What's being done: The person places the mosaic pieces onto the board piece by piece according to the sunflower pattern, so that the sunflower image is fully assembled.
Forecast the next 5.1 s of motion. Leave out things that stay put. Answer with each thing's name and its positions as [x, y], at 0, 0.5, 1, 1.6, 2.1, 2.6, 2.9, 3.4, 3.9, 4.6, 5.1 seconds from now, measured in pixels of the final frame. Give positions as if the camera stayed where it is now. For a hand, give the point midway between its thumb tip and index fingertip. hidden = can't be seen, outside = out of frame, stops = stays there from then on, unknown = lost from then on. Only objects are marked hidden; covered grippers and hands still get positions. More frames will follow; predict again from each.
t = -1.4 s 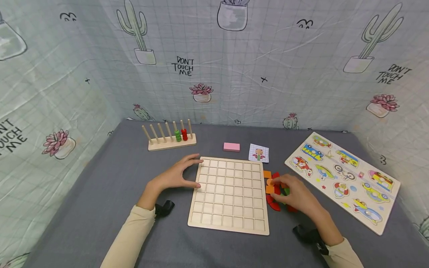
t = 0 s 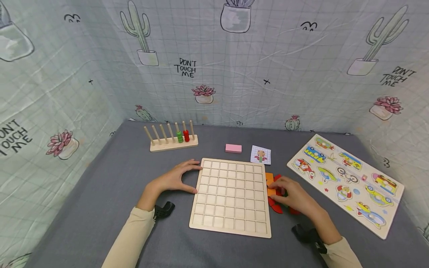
orange square tile: [271, 192] [272, 192] [269, 188] [252, 183] [242, 177] [234, 174] stops
right hand: [269, 193] [269, 194] [266, 190] [249, 185] [239, 179] [232, 177] [230, 176] [230, 176] [235, 177] [258, 182] [274, 183]

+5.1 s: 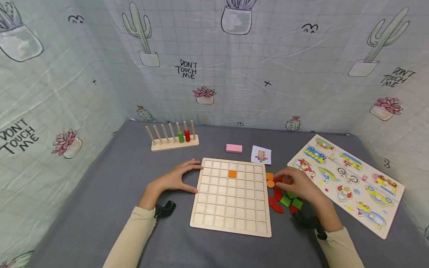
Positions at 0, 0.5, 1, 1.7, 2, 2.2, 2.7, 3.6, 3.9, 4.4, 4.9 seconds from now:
red triangle tile: [278, 191] [278, 191] [278, 191] [278, 188] [279, 188] [278, 187] [273, 185] [251, 180] [246, 175] [242, 175] [240, 176]
right hand: [274, 182] [277, 187] [278, 189] [275, 190] [275, 191] [275, 191] [269, 188] [247, 183] [241, 179] stops

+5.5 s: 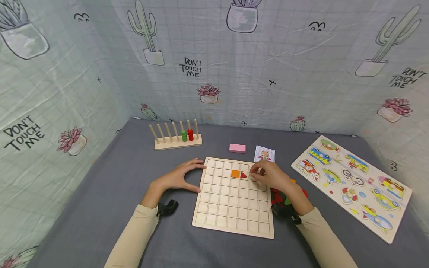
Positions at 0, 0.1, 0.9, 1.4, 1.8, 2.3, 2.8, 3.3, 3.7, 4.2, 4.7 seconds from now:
red triangle tile: hidden hidden hidden [276, 189] [276, 188] [275, 186] [261, 186] [246, 180] [233, 176] [226, 171] [226, 172]
right hand: [250, 176] [255, 176] [272, 191] [274, 191] [274, 190] [271, 189] [258, 189] [242, 184] [229, 181] [223, 175] [224, 175]

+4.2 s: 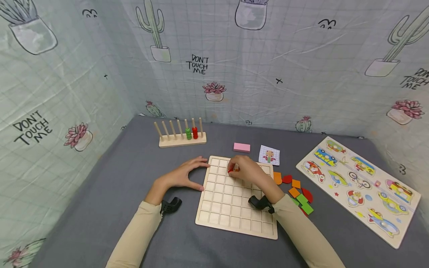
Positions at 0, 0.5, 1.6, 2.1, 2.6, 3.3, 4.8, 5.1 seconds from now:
orange round tile: hidden hidden hidden hidden [278, 181] [278, 181] [262, 181] [252, 183]
right hand: [228, 174] [228, 174] [242, 171] [259, 178] [277, 178] [275, 182] [258, 183] [248, 186]

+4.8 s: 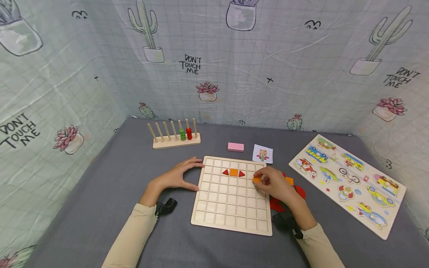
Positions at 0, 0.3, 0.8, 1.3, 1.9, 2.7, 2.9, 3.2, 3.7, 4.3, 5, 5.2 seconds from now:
orange round tile: [257, 179] [246, 182] [236, 183] [232, 181] stops
orange square tile: [271, 173] [271, 173] [271, 173] [271, 173] [271, 173] [271, 173] [271, 173] [271, 173] [270, 173] [253, 180] [244, 182] [243, 182]
right hand: [253, 182] [243, 184] [233, 185] [231, 184] [245, 179] [267, 175] [268, 176] [269, 175] [267, 174] [250, 182] [242, 185] [241, 185]

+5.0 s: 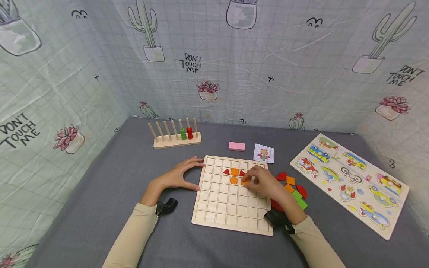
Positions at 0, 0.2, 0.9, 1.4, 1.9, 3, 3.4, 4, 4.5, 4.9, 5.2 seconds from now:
orange square tile: [290, 180] [290, 180] [290, 180] [290, 180] [290, 180] [289, 180] [285, 179] [266, 180] [243, 182] [231, 180] [226, 179]
right hand: [243, 184] [242, 184] [249, 182] [266, 178] [280, 179] [285, 181] [281, 180] [260, 183] [239, 184] [227, 182] [223, 182]

